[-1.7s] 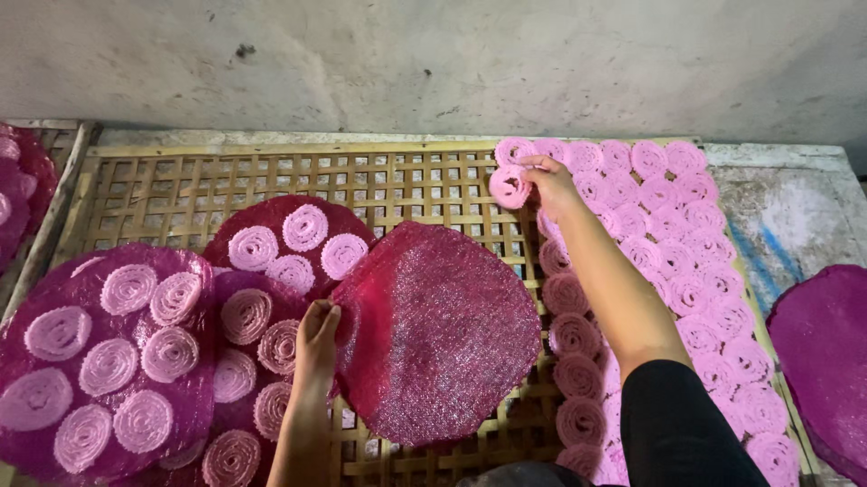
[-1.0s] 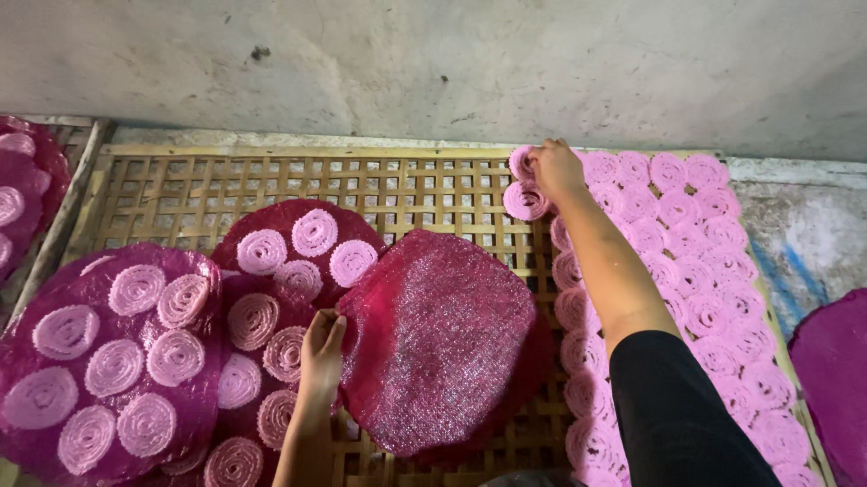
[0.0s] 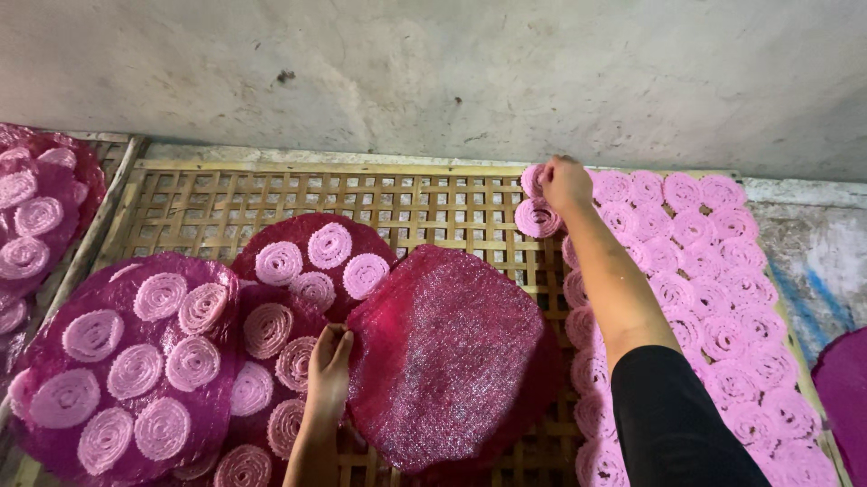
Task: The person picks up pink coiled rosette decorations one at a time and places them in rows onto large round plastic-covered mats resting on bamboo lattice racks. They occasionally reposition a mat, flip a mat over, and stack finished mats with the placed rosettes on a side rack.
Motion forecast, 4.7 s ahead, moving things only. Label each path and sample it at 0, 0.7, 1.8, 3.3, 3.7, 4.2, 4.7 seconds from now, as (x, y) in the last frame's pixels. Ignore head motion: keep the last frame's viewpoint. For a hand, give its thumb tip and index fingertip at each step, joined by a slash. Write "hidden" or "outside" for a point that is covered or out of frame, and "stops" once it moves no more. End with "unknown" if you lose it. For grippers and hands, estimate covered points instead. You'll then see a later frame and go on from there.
dark red round mat: (451, 360) (525, 342) hidden outside stops
dark red round mat: (314, 268) (314, 268) (333, 287) (413, 374) stops
pink coiled rosette: (366, 276) (366, 276) (366, 276) (545, 258) (552, 263) stops
pink coiled rosette: (329, 245) (329, 245) (329, 245) (449, 305) (464, 300) (546, 295) (553, 312)
pink coiled rosette: (278, 262) (278, 262) (278, 262) (278, 262) (278, 262) (393, 304) (486, 360)
left hand: (349, 333)/(352, 334) (432, 398)/(459, 384) (381, 399)/(368, 385) (444, 305)/(435, 289) (472, 317)/(466, 304) (387, 318)/(369, 292) (483, 367)/(479, 348)
right hand: (542, 172)/(547, 171) (615, 342)/(606, 333) unknown

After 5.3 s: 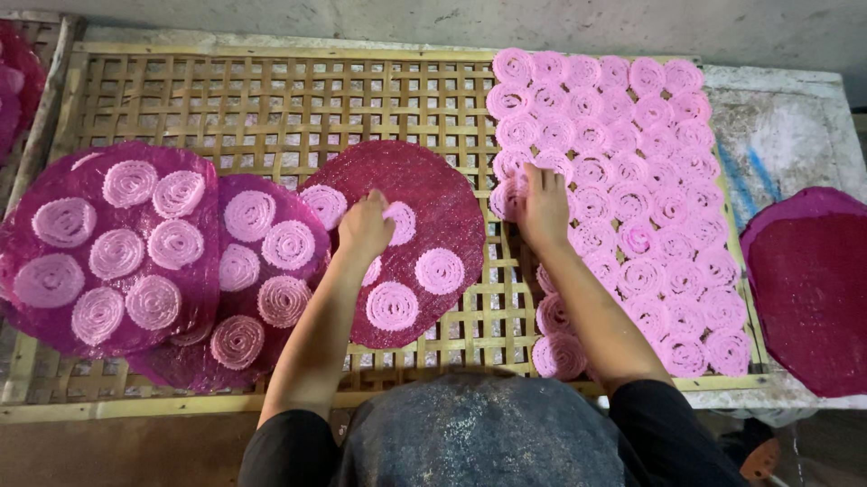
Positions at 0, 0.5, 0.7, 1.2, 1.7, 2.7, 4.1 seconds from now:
pink coiled rosette: (396, 223) (508, 247) (517, 241) (521, 254) stops
pink coiled rosette: (439, 271) (439, 271) (441, 271) (506, 289) (519, 276) (527, 274) (527, 274)
pink coiled rosette: (392, 306) (392, 306) (392, 306) (388, 313) (402, 316) (526, 317) (526, 317)
pink coiled rosette: (366, 266) (366, 266) (366, 266) (366, 266) (366, 266) (471, 328) hidden
pink coiled rosette: (322, 207) (322, 207) (322, 207) (322, 207) (322, 207) (322, 207) (331, 181)
left hand: (391, 218)/(384, 203) (443, 279)/(437, 244) (433, 283)/(424, 258) (435, 315)/(434, 287) (414, 325)/(407, 313) (457, 359)/(450, 336) (386, 303)/(381, 288)
right hand: (518, 195)/(523, 170) (502, 244)/(502, 227) (518, 239)/(520, 215) (513, 291)/(508, 275) (510, 295)/(513, 273) (519, 338)/(502, 332) (344, 176)/(345, 176)

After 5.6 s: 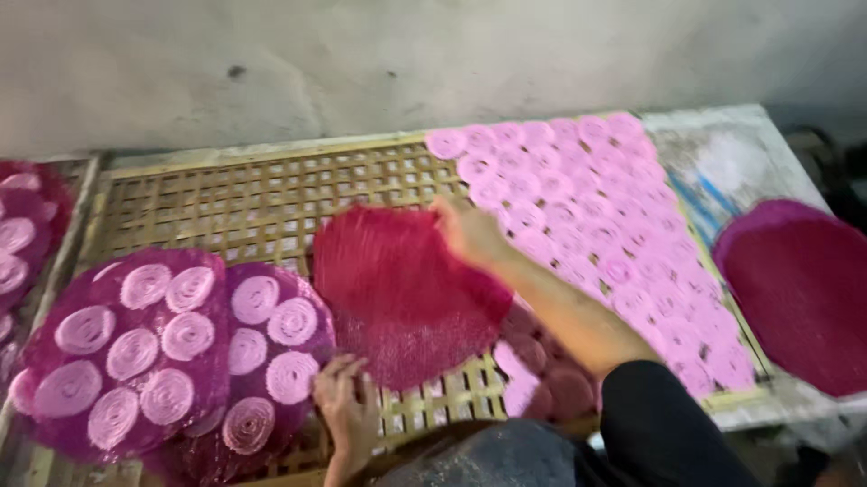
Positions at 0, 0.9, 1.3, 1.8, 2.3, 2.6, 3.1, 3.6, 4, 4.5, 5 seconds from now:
dark red round mat: (410, 295) (845, 291) hidden hidden hidden (737, 264) stops
purple round mat: (252, 368) (252, 368) (252, 368) (252, 368) (252, 368) (255, 367) (316, 312) (324, 312) stops
magenta round mat: (129, 352) (129, 352) (129, 352) (129, 352) (129, 352) (133, 355) (191, 343) stops
pink coiled rosette: (291, 322) (291, 322) (291, 322) (291, 322) (291, 322) (291, 322) (291, 322) (349, 240) (418, 190) (442, 163) (449, 169)
pink coiled rosette: (255, 299) (255, 299) (255, 299) (255, 299) (255, 299) (255, 299) (255, 299) (255, 299) (311, 250) (310, 247) (385, 237)
left hand: (366, 375)/(363, 363) (354, 422)/(351, 409) (148, 466)/(151, 456) outside outside (179, 462)/(182, 445) (250, 368)/(253, 351) (295, 265)/(283, 244) (305, 253)/(298, 238) (303, 247)/(299, 230) (373, 257)/(375, 240)
right hand: (446, 222)/(445, 210) outside (656, 442)/(642, 433) (598, 448)/(586, 413) (400, 377)/(394, 365) (321, 356)/(326, 347) (377, 265)/(374, 257) (356, 245)/(358, 237) (419, 174)/(423, 172) (445, 159)/(451, 140) (391, 220)/(385, 218)

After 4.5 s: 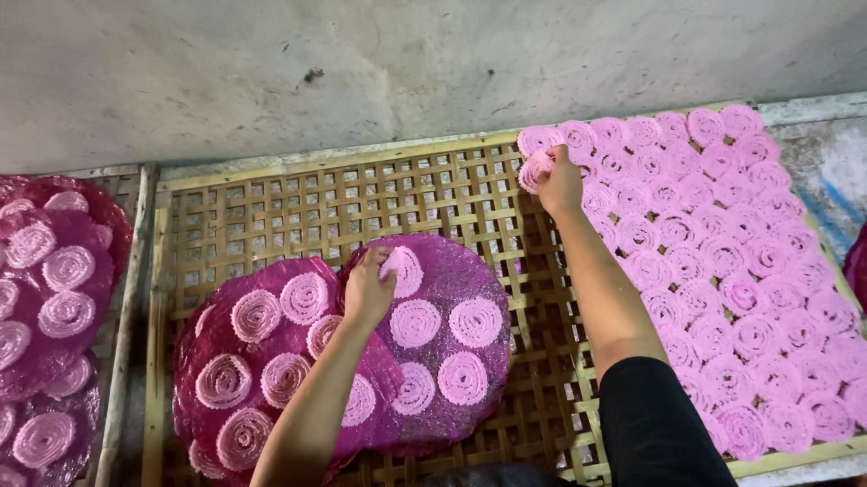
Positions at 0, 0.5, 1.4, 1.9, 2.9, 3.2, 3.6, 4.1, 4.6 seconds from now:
pink coiled rosette: (401, 271) (487, 262) (555, 212) stops
pink coiled rosette: (475, 322) (475, 322) (510, 332) (560, 248) (568, 250) stops
pink coiled rosette: (415, 323) (415, 323) (415, 323) (419, 324) (574, 281) (578, 288) stops
pink coiled rosette: (462, 377) (462, 377) (462, 377) (462, 377) (466, 384) (470, 384) (553, 365) (591, 332) (594, 334)
pink coiled rosette: (412, 387) (412, 387) (412, 387) (412, 387) hidden hidden hidden (421, 399) (567, 397)
left hand: (393, 270)/(387, 252) (484, 290)/(482, 269) (508, 329)/(505, 320) (416, 325)/(411, 295) (455, 389)/(456, 357) (467, 390)/(464, 371) (447, 391)/(446, 357) (417, 403)/(418, 388) (485, 468)/(482, 428)
right hand: (541, 167)/(552, 147) (491, 242)/(481, 238) (521, 309)/(510, 323) (561, 246)/(565, 237) (572, 282)/(581, 259) (541, 337)/(543, 333) (568, 350)/(557, 341) (584, 343)/(590, 324) (577, 387)/(572, 374)

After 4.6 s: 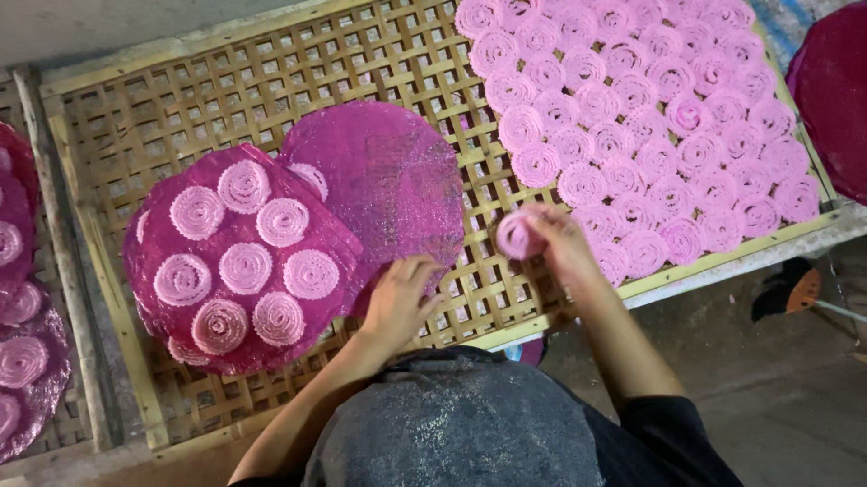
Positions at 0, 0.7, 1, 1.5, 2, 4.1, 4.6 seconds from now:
purple round mat: (373, 206) (424, 255) (429, 260) (429, 260) (429, 260) (656, 98) (666, 83)
magenta round mat: (244, 260) (244, 260) (244, 260) (244, 260) (244, 260) (257, 251) (299, 240)
pink coiled rosette: (519, 234) (549, 197) stops
pink coiled rosette: (308, 181) (308, 181) (382, 217) (496, 179) (550, 240) (549, 229) (549, 229)
pink coiled rosette: hidden (371, 273) (376, 271) (369, 272) (340, 266) (566, 272) (566, 272)
pink coiled rosette: (244, 187) (244, 187) (244, 187) (244, 187) (244, 187) (244, 187) (266, 168)
left hand: (446, 300)/(439, 267) (455, 344)/(458, 327) (401, 294)/(397, 279) (375, 296)/(374, 280) (324, 268)/(327, 259) (367, 269)/(366, 250) (394, 240)/(389, 226)
right hand: (526, 223)/(522, 214) (485, 227)/(483, 210) (394, 240)/(386, 229) (528, 178)/(521, 176) (559, 244)/(578, 224) (606, 119)/(605, 92) (271, 202)/(264, 182)

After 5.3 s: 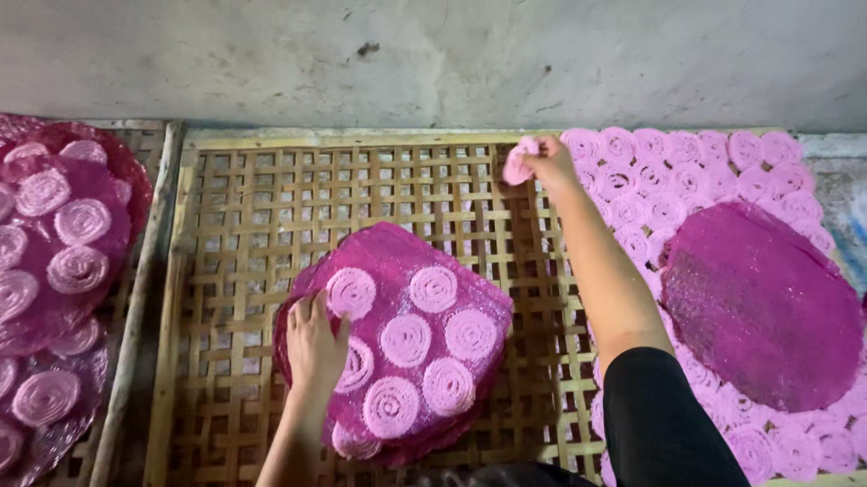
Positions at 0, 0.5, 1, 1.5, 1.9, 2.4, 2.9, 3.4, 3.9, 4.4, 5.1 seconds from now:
pink coiled rosette: (520, 161) (542, 145) stops
pink coiled rosette: (349, 292) (354, 291) (478, 236) (541, 179) stops
pink coiled rosette: (433, 288) (433, 288) (433, 288) (433, 288) (487, 281) (551, 212) stops
pink coiled rosette: (470, 334) (470, 334) (470, 334) (470, 334) (470, 334) (470, 334) (516, 334) (544, 299) (555, 250) (560, 260) (560, 260)
pink coiled rosette: (405, 340) (405, 340) (405, 340) (405, 340) (405, 340) (405, 340) (405, 340) (405, 340) (407, 340) (510, 327) (565, 296)
pink coiled rosette: (447, 386) (447, 386) (447, 386) (447, 386) (447, 386) (447, 386) (447, 386) (447, 386) (447, 386) (447, 386) (466, 392)
left hand: (346, 311)/(326, 289) (348, 293)/(337, 282) (460, 274)/(446, 246) (420, 297)/(409, 279) (486, 302)/(476, 281) (457, 337)/(449, 311) (499, 340)/(493, 319) (408, 342)/(391, 311) (397, 335)/(387, 323) (486, 381)/(479, 352) (467, 405)/(462, 386)
right hand: (511, 153)/(518, 140) (546, 149)/(566, 121) (479, 224)/(473, 218) (546, 177)/(546, 150) (494, 265)/(485, 269) (550, 210)/(561, 185) (531, 308)/(520, 318) (547, 290)/(541, 270) (564, 240)/(570, 219) (517, 324)/(512, 314) (517, 366)/(507, 369)

